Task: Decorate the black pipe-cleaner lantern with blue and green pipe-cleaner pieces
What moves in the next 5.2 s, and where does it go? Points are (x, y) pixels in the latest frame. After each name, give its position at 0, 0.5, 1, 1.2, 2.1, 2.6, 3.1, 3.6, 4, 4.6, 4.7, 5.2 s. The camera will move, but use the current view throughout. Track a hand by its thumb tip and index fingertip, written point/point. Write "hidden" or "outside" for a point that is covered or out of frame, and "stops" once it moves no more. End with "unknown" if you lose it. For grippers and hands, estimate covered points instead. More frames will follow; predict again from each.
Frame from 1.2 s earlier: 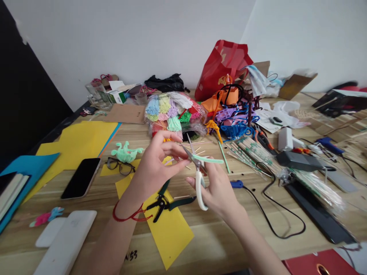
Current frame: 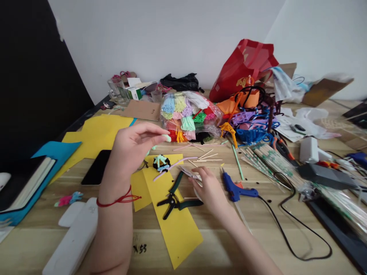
white-handled scissors: (192, 175) (204, 178) stops
small coiled green pipe cleaner: (167, 138) (199, 152) (199, 148) (200, 149) (207, 151) (209, 158) (208, 158) (208, 151) (211, 155) (204, 149) (201, 149) (208, 142)
black pipe-cleaner lantern with green and blue pieces: (161, 163) (161, 163) (161, 163) (161, 163) (161, 163) (161, 163) (161, 163) (161, 163) (161, 163) (163, 163) (164, 163) (188, 153)
left hand: (172, 138)/(167, 136) (197, 154)/(200, 147) (200, 151)/(204, 144) (203, 151)/(202, 145) (209, 154)/(210, 150) (215, 162)/(212, 160) (211, 162)/(210, 158) (207, 154)/(209, 152) (210, 158)/(215, 158) (161, 160)/(159, 159) (160, 157)/(161, 159) (177, 140)/(187, 138)
right hand: (192, 177)/(190, 174) (202, 154)/(206, 150) (202, 151)/(202, 152) (203, 156)/(206, 151) (209, 157)/(213, 151) (211, 161)/(211, 158) (211, 157)/(203, 155) (211, 148)/(211, 157) (213, 149)/(217, 158) (205, 142)/(209, 142) (202, 143)/(207, 141) (202, 146)/(207, 140)

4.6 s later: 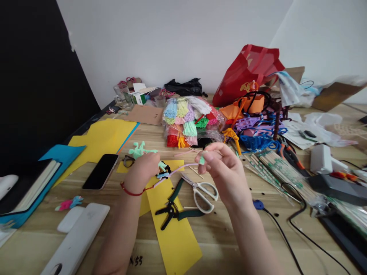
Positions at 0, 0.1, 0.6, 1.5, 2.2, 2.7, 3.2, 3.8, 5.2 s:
small coiled green pipe cleaner: (202, 160) (199, 160) (206, 153) (202, 163) (198, 153) (203, 153) (200, 155) (204, 151) hidden
black pipe-cleaner lantern with green and blue pieces: (163, 170) (164, 169) (185, 163) (190, 170) (195, 161) (198, 158) (197, 161) (198, 158) (195, 164)
blue hot glue gun: (257, 204) (257, 204) (257, 204) (257, 204) (257, 204) (257, 204) (257, 204) (257, 204) (243, 191)
left hand: (161, 166)/(159, 166) (160, 163)/(161, 166) (175, 149)/(185, 148) (179, 153)/(185, 150) (189, 154)/(192, 148) (196, 157)/(203, 153) (190, 151)/(192, 145) (189, 153)/(192, 149) (193, 151)/(193, 151)
right hand: (203, 153)/(207, 152) (200, 154)/(206, 151) (201, 156)/(206, 150) (204, 167)/(210, 156) (202, 163)/(200, 156) (204, 159)/(206, 161) (206, 161)/(202, 159) (208, 157)/(208, 159) (242, 199)/(238, 182)

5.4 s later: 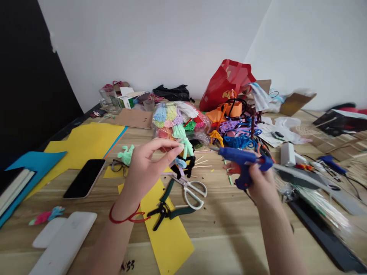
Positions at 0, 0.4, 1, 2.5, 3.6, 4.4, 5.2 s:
black pipe-cleaner lantern with green and blue pieces: (185, 158) (183, 158) (187, 160) (188, 159) (185, 155) (187, 155) (168, 149)
blue hot glue gun: (244, 162) (243, 155) (237, 154) (235, 154) (244, 154) (239, 154) (223, 160)
left hand: (179, 148)/(180, 148) (179, 148)/(180, 148) (181, 150)/(183, 150) (183, 149)/(184, 148) (177, 142)/(177, 142) (180, 143)/(180, 142) (172, 140)/(172, 142)
right hand: (241, 168)/(233, 158) (256, 148)/(245, 143) (242, 149)/(240, 145) (238, 150)/(238, 145) (249, 151)/(249, 145) (238, 156)/(244, 145) (228, 171)/(218, 157)

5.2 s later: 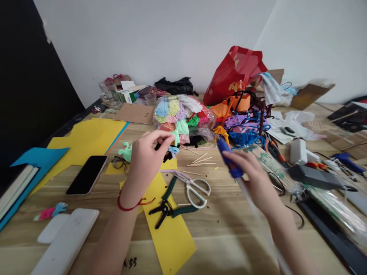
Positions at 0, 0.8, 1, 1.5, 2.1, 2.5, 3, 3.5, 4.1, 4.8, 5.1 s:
small coiled green pipe cleaner: hidden hidden hidden (217, 152) (208, 157) (205, 157) (203, 155) (204, 155) (204, 156) (203, 156) hidden
black pipe-cleaner lantern with green and blue pieces: (170, 148) (195, 168) (193, 166) (199, 163) (201, 164) (201, 164) (199, 162) (197, 160) (200, 163) (200, 163) (197, 164)
blue hot glue gun: (230, 160) (229, 190) stops
left hand: (174, 138)/(174, 140) (195, 153)/(193, 154) (194, 152)/(191, 153) (193, 150)/(196, 149) (194, 152)/(197, 150) (194, 152)/(197, 150) (194, 156)/(198, 152) (196, 159)/(197, 157) (196, 159)/(199, 157) (195, 156)/(195, 155) (189, 151)/(185, 149)
right hand: (235, 172)/(225, 157) (203, 158)/(196, 154) (195, 153)/(190, 153) (220, 150)/(224, 147) (213, 157)/(214, 152) (209, 158)/(208, 155) (207, 161)/(207, 155) (204, 162)/(211, 156) (208, 158)/(209, 155) (209, 157)/(209, 156) (198, 184)/(208, 142)

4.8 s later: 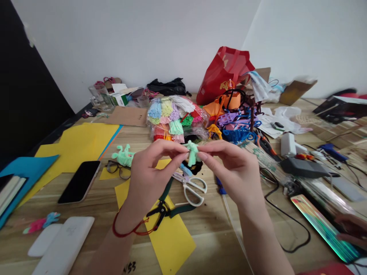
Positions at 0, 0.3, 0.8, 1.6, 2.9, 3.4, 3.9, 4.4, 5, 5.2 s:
black pipe-cleaner lantern with green and blue pieces: hidden hidden hidden hidden (168, 150) (172, 151) (169, 148) (168, 140) hidden hidden
short wooden stick: hidden hidden hidden hidden hidden hidden (176, 208) (197, 158) (198, 152) (198, 151)
left hand: (187, 154)/(186, 153) (181, 150)/(176, 148) (187, 157)/(181, 143) (186, 156)/(183, 142) (168, 139)/(164, 139) (168, 140)/(166, 139) (173, 142)/(172, 138) (169, 139)/(168, 133) (183, 148)/(180, 138) (185, 148)/(181, 138)
right hand: (200, 154)/(200, 153) (191, 182)/(198, 140) (189, 174)/(193, 145) (192, 172)/(193, 145) (185, 179)/(184, 181) (172, 207)/(171, 198) (178, 203)/(177, 204) (196, 163)/(196, 159) (204, 161)/(200, 160) (206, 161)/(200, 160)

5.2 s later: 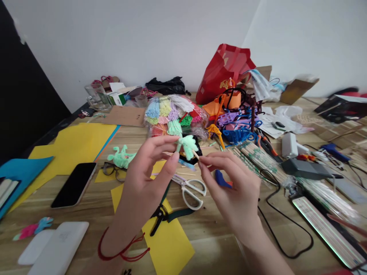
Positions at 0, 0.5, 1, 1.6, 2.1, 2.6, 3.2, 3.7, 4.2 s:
black pipe-cleaner lantern with green and blue pieces: hidden hidden hidden hidden hidden (165, 156) (153, 158) stops
short wooden stick: (197, 155) (198, 154) (199, 154) (199, 154) (198, 154) (202, 148) (201, 150) (199, 155) (207, 153)
left hand: (181, 152)/(177, 141) (182, 154)/(179, 141) (182, 153)/(181, 142) (178, 151)/(180, 141) (180, 151)/(180, 142) (166, 147)/(165, 147) (187, 181)/(184, 184) unknown
right hand: (205, 165)/(198, 165) (207, 165)/(199, 160) (207, 165)/(199, 158) (206, 166)/(202, 159) (207, 164)/(200, 158) (208, 157)/(204, 153) (208, 160)/(203, 155) (207, 163)/(201, 160) (213, 163)/(209, 158)

